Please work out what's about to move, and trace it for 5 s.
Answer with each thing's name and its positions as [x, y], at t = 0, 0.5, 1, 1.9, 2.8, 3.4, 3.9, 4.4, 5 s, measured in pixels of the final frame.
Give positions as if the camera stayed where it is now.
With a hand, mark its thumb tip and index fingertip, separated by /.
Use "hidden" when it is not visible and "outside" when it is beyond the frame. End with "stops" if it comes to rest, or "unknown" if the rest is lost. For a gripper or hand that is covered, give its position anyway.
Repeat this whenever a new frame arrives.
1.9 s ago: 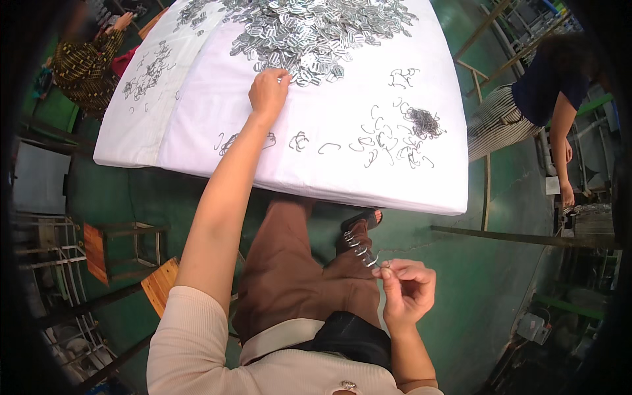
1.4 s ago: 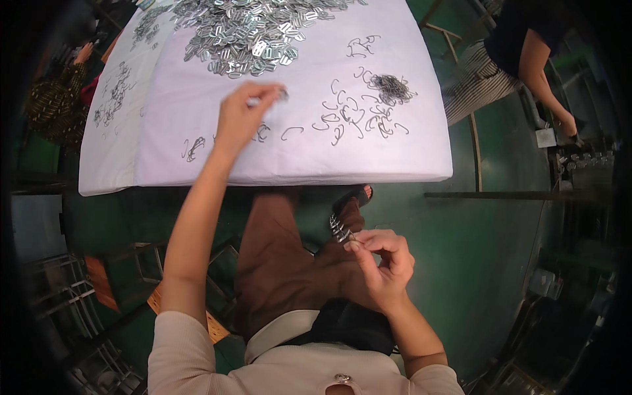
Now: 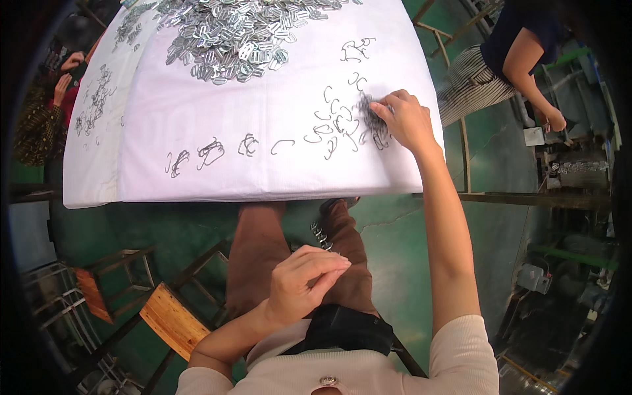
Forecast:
chain of metal buckles and hooks: [321, 237] [321, 228] [334, 245] [322, 263] [341, 249] [332, 257] [322, 240] [328, 231] [321, 222]
tangled clump of wire hooks: [373, 113] [379, 124] [379, 124] [379, 124] [379, 124] [379, 124] [379, 124] [384, 90] [389, 86]
silver slotted buckle: hidden hidden hidden hidden [276, 96] [331, 251] [333, 256] [336, 254] [336, 251]
curved wire hook: hidden [365, 85] [370, 177] [356, 264] hidden hidden hidden hidden hidden
left hand: [339, 267]/[344, 262] [338, 262]/[342, 255] [331, 256]/[331, 250] [270, 126]/[267, 119] [268, 99]/[268, 94] [321, 255]/[325, 247] [324, 260]/[329, 255] [329, 259]/[331, 251] [329, 255]/[331, 246]
right hand: [377, 106]/[385, 101] [370, 85]/[369, 81] [370, 184]/[369, 187] [355, 270]/[356, 268] [347, 257]/[350, 252] [333, 262]/[338, 258] [385, 122]/[398, 112] [396, 80]/[398, 72] [397, 79]/[399, 73]

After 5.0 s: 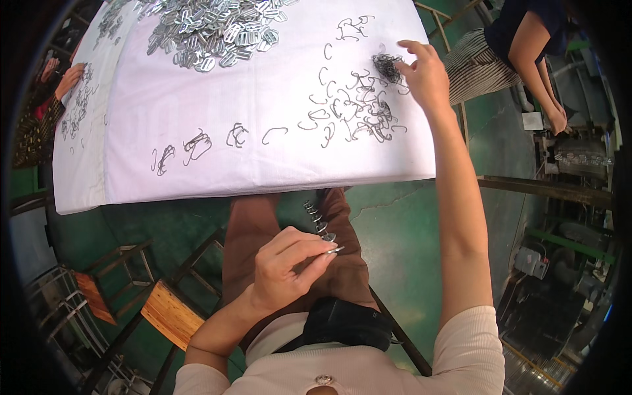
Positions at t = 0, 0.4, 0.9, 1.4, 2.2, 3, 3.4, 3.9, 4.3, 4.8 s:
chain of metal buckles and hooks: [318, 219] [329, 230] [336, 251] [339, 253] [326, 246] [342, 264] [324, 252] [322, 246] [325, 266] [332, 270]
curved wire hook: hidden hidden [375, 245] [358, 255] [347, 260] hidden hidden hidden hidden hidden
left hand: [328, 254]/[329, 245] [332, 258]/[339, 252] [331, 257]/[336, 248] [331, 259]/[335, 251] [232, 60]/[222, 56] [335, 266]/[339, 257] [324, 267]/[328, 262] [325, 267]/[329, 259] [325, 269]/[331, 262] [326, 274]/[332, 267]
right hand: [396, 60]/[398, 52] [358, 86]/[358, 83] [378, 233]/[389, 221] [362, 260]/[377, 261] [352, 263]/[367, 270] [348, 273]/[361, 283] [397, 155]/[399, 152] [376, 116]/[383, 117] [391, 125]/[389, 123] [405, 125]/[408, 117]

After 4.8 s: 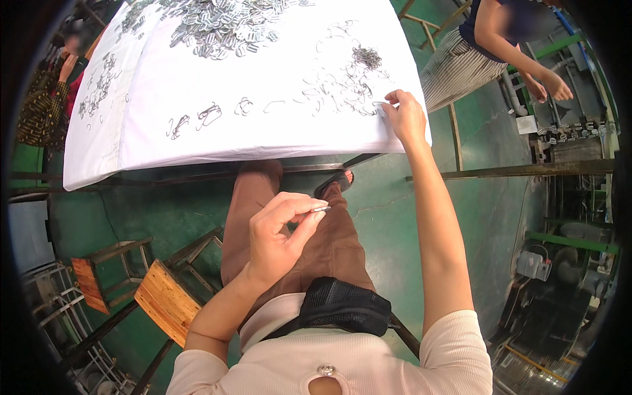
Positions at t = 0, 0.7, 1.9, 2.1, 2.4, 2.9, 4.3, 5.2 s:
chain of metal buckles and hooks: [319, 209] [302, 189] [318, 211] [313, 208] [313, 197] [305, 175] [329, 197] [316, 166]
silver slotted buckle: [320, 209] [321, 213] [325, 209] [323, 206] [331, 202] [316, 192] hidden hidden
silver slotted buckle: hidden hidden hidden hidden hidden [241, 59] [330, 195] [326, 191]
left hand: [314, 214]/[319, 205] [316, 219]/[321, 207] [317, 213]/[317, 205] [317, 213]/[314, 202] [268, 123]/[267, 115] [244, 57]/[236, 51] [319, 199]/[319, 192] [316, 197]/[317, 189]
right hand: [387, 107]/[390, 101] [352, 68]/[362, 69] [344, 204]/[363, 204] [340, 205]/[359, 212] [345, 207]/[367, 217] [327, 202]/[348, 209] [336, 205]/[352, 206] [369, 82]/[368, 79]

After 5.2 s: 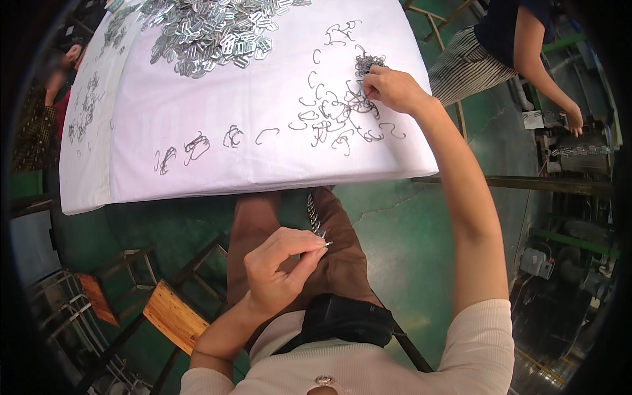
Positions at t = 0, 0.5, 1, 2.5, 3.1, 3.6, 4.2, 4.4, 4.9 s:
chain of metal buckles and hooks: [314, 215] [318, 240] [318, 235] [318, 226] [317, 241] [314, 250] [304, 256] [303, 251] [307, 254]
silver slotted buckle: hidden hidden hidden [243, 57] [314, 227] [314, 250] [305, 256] [304, 250] [309, 253]
curved wire hook: hidden [356, 93] [356, 123] [331, 235] hidden hidden hidden hidden hidden
left hand: [315, 249]/[315, 244] [307, 244]/[309, 239] [311, 239]/[310, 233] [255, 60]/[241, 60] [311, 236]/[314, 222] [310, 253]/[314, 244] [306, 261]/[307, 250] [298, 256]/[307, 244] [304, 257]/[315, 242]
right hand: [373, 93]/[372, 89] [366, 98]/[365, 94] [360, 129]/[358, 129] [335, 243]/[335, 235] [325, 243]/[326, 239] [381, 123]/[383, 122] [373, 98]/[376, 97] [381, 114]/[382, 110] [388, 109]/[393, 103]

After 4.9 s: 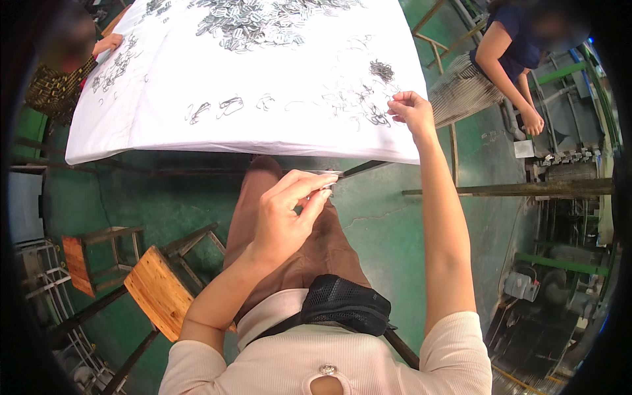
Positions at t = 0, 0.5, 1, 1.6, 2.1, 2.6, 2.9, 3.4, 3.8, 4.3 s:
chain of metal buckles and hooks: [324, 187] [334, 190] [322, 190] [325, 187] [338, 196] [347, 205] [351, 201] [330, 178] [326, 173] [323, 180]
silver slotted buckle: [326, 186] [337, 189] [334, 203] [330, 199] hidden hidden hidden hidden hidden hidden
silver slotted buckle: hidden hidden hidden [273, 46] [270, 70] [345, 187] [351, 198] [338, 198] [337, 195] [331, 197]
curved wire hook: [391, 99] [348, 174] [348, 207] hidden hidden hidden hidden hidden hidden hidden
left hand: [321, 191]/[333, 175] [330, 194]/[333, 168] [272, 55]/[270, 52] [272, 50]/[272, 41] [267, 73]/[267, 69] [340, 193]/[336, 186] [347, 205]/[340, 199] [329, 203]/[325, 198] [330, 200]/[327, 192] [322, 202]/[319, 196]
right hand: [390, 100]/[394, 97] [351, 186]/[365, 181] [344, 214]/[363, 218] [339, 211]/[355, 213] [351, 215]/[363, 219] [358, 216]/[370, 222] [355, 215]/[366, 217] [378, 117]/[382, 118] [373, 112]/[377, 112] [368, 108]/[370, 108]

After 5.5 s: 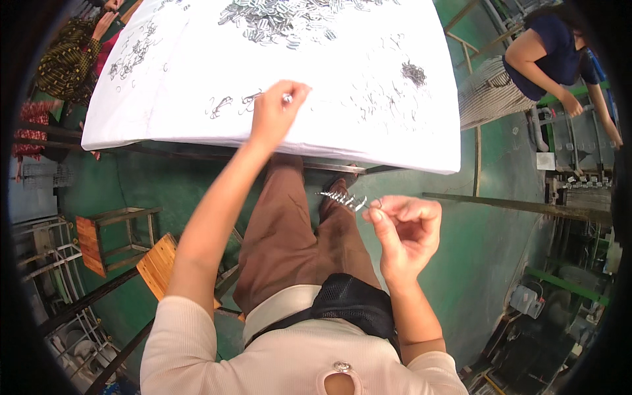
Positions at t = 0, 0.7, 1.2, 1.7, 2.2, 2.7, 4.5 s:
chain of metal buckles and hooks: [345, 200] [346, 192] [349, 196] [354, 208] [353, 195] [352, 168] hidden
silver slotted buckle: hidden hidden [276, 54] [353, 194] [354, 195] [354, 199] hidden
left hand: [307, 94]/[304, 90] [293, 48]/[295, 39] [277, 60]/[280, 55] [352, 198]/[345, 187] [348, 200]/[345, 189] [347, 205]/[347, 192] [320, 151]/[329, 151]
right hand: [373, 214]/[402, 215] [363, 216]/[389, 216] [361, 211]/[379, 213] [359, 216]/[379, 219] [397, 147]/[403, 137] [390, 112]/[391, 111] unknown

